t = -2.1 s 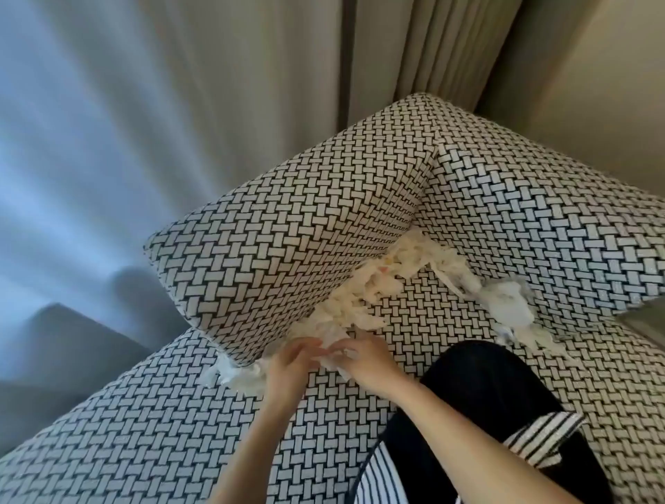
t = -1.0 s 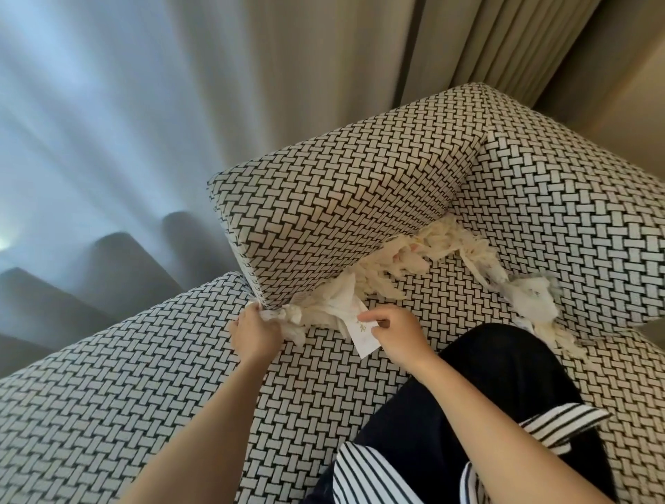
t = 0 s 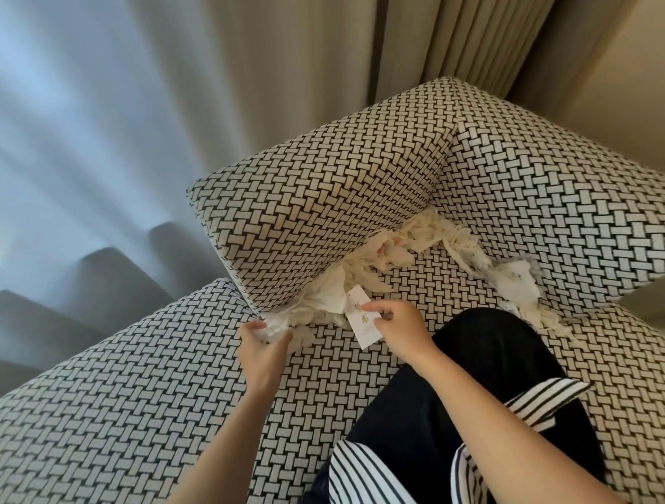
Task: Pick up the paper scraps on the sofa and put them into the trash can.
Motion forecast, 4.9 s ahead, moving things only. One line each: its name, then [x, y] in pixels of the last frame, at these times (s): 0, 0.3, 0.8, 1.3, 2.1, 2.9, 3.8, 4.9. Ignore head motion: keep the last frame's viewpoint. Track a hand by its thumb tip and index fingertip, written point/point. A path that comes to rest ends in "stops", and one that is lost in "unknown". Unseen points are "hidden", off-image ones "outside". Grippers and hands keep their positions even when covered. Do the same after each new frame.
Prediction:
white paper tag: [363, 316] [368, 313] [375, 302] [395, 295] hidden hidden hidden hidden
crumpled white tissue: [276, 327] [282, 325] [309, 310] [346, 297] [562, 275] outside outside hidden
left hand: [292, 331]/[271, 324] [272, 320]/[260, 308] [303, 294]/[301, 283] [348, 301]/[343, 295] [540, 287]/[541, 279] outside outside [558, 272]/[568, 263]
right hand: [380, 318]/[364, 305] [388, 317]/[370, 302] [392, 309]/[379, 290] [404, 302]/[396, 282] [591, 287]/[579, 276] outside outside [660, 279]/[640, 265]

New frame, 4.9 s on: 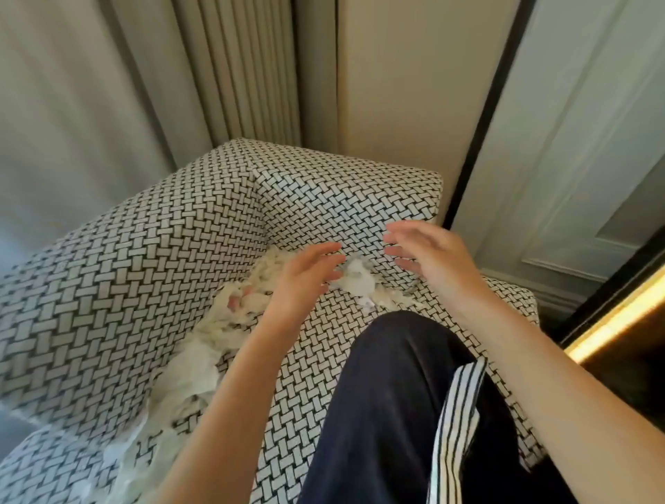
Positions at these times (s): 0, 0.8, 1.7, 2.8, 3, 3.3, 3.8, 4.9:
long twisted tissue strip: hidden hidden hidden hidden hidden hidden [152, 422] [192, 404]
flat white tissue sheet: [189, 374] [189, 374] [175, 402] [189, 399] [181, 398] [186, 397] [192, 396] [230, 357]
left hand: [340, 255]/[346, 245] [124, 456]/[86, 461] [122, 442]/[118, 423] [145, 432]/[133, 426] [125, 446]/[131, 423] [128, 444]/[127, 422] [150, 438]/[138, 433] [195, 420]/[189, 406]
right hand: [394, 230]/[381, 227] [177, 408]/[174, 381] [198, 409]/[184, 402] [221, 402]/[206, 401] [214, 402]/[198, 403] [220, 399]/[204, 401] [221, 400]/[205, 402] [237, 371]/[232, 358]

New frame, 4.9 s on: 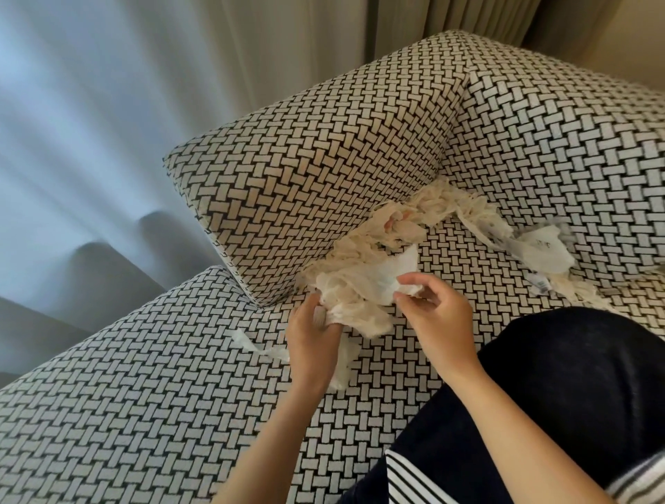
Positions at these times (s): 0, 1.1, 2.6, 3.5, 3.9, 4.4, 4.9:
long twisted tissue strip: [341, 302] [453, 217] outside hidden hidden hidden hidden
flat white tissue sheet: [389, 276] [537, 264] outside outside hidden hidden hidden
left hand: [339, 317]/[338, 303] [457, 209]/[458, 228] outside outside outside [516, 199]/[522, 203] [326, 285]/[335, 280]
right hand: [395, 294]/[396, 279] [558, 251]/[578, 228] outside outside outside [600, 254]/[582, 246] [386, 304]/[381, 293]

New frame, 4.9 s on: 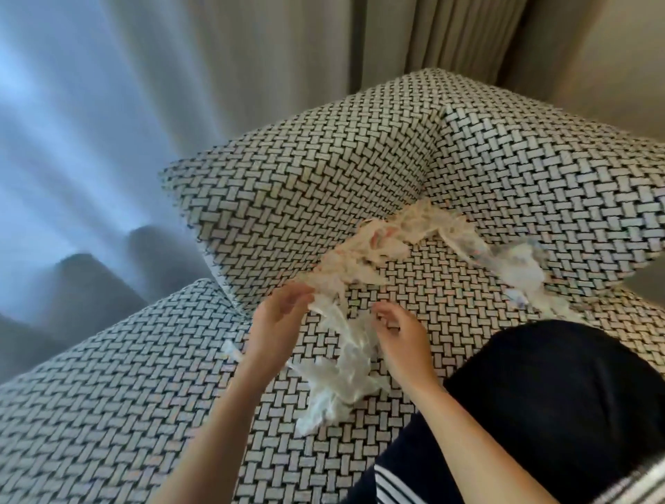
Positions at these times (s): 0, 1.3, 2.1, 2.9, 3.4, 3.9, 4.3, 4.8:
wide crumpled tissue piece: [353, 335] [403, 313] [525, 270] outside outside outside outside hidden
long torn tissue piece: [332, 391] [351, 388] [438, 283] outside outside outside outside hidden
left hand: [311, 295]/[319, 290] [353, 385]/[352, 357] [432, 262]/[429, 253] outside outside outside outside outside
right hand: [369, 315]/[365, 304] [415, 308]/[419, 298] [542, 264]/[551, 250] outside outside outside outside outside

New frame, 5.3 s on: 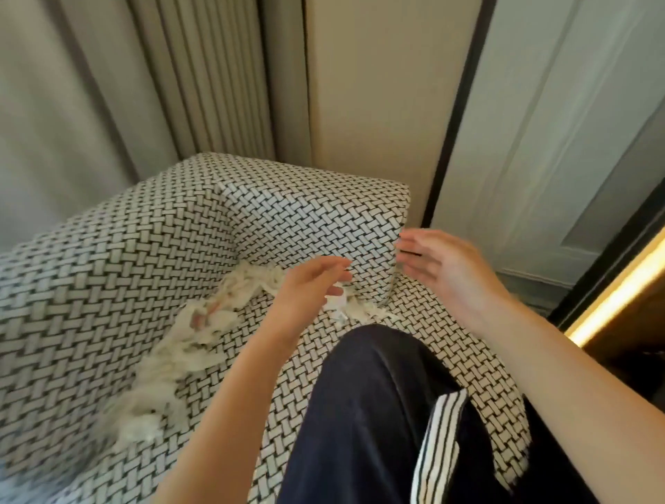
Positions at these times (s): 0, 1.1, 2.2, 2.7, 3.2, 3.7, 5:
thin small tissue strip: outside outside [105, 482] [117, 478] [139, 467] [145, 464] [330, 301]
twisted white tissue scrap: hidden [122, 433] [122, 433] [122, 433] [138, 424] [126, 463] [283, 248]
left hand: [341, 265]/[354, 262] outside [175, 455]/[170, 415] [175, 443]/[167, 412] [152, 433]/[134, 421] [116, 458]/[121, 436] [272, 268]/[274, 246]
right hand: [413, 233]/[399, 232] outside/[129, 493] [161, 468]/[156, 455] [175, 453]/[175, 442] [191, 439]/[190, 434] [196, 435]/[195, 430] [346, 298]/[339, 288]

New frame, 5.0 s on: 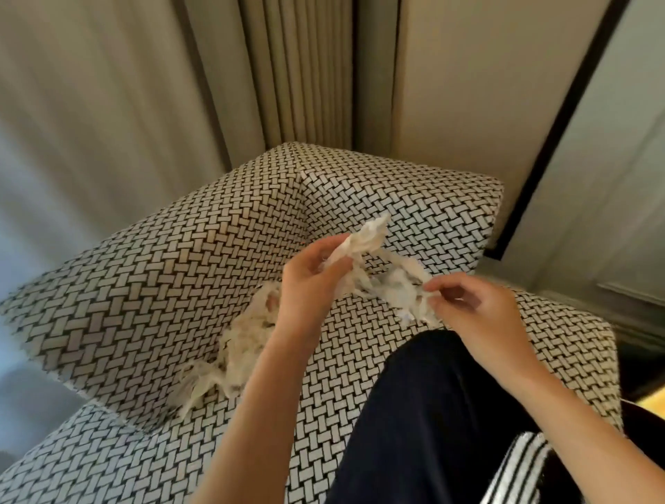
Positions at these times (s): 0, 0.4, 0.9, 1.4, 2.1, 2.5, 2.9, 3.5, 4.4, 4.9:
thin small tissue strip: [428, 307] [626, 333] outside hidden hidden hidden hidden hidden hidden hidden
twisted white tissue scrap: [364, 241] [570, 271] outside outside hidden hidden hidden hidden hidden hidden
ragged tissue clump: [197, 382] [197, 382] [197, 382] [197, 382] [197, 382] [197, 382] [197, 382] [197, 382] [229, 367] [242, 352]
tiny tissue shred: hidden hidden hidden hidden hidden hidden [271, 384] [271, 384] [280, 371] [289, 367]
left hand: [352, 260]/[356, 238] [557, 281]/[571, 262] outside outside [617, 271]/[645, 263] [330, 301]/[344, 288] [213, 398]/[225, 381] [207, 415]/[220, 397] [230, 366]/[222, 358] [229, 350]/[227, 347]
right hand: [426, 299]/[420, 289] [620, 328]/[617, 315] outside outside [656, 317]/[638, 297] [417, 301]/[403, 285] [274, 371]/[265, 366] [264, 414]/[264, 371] [288, 370]/[287, 366] [283, 367]/[280, 335]

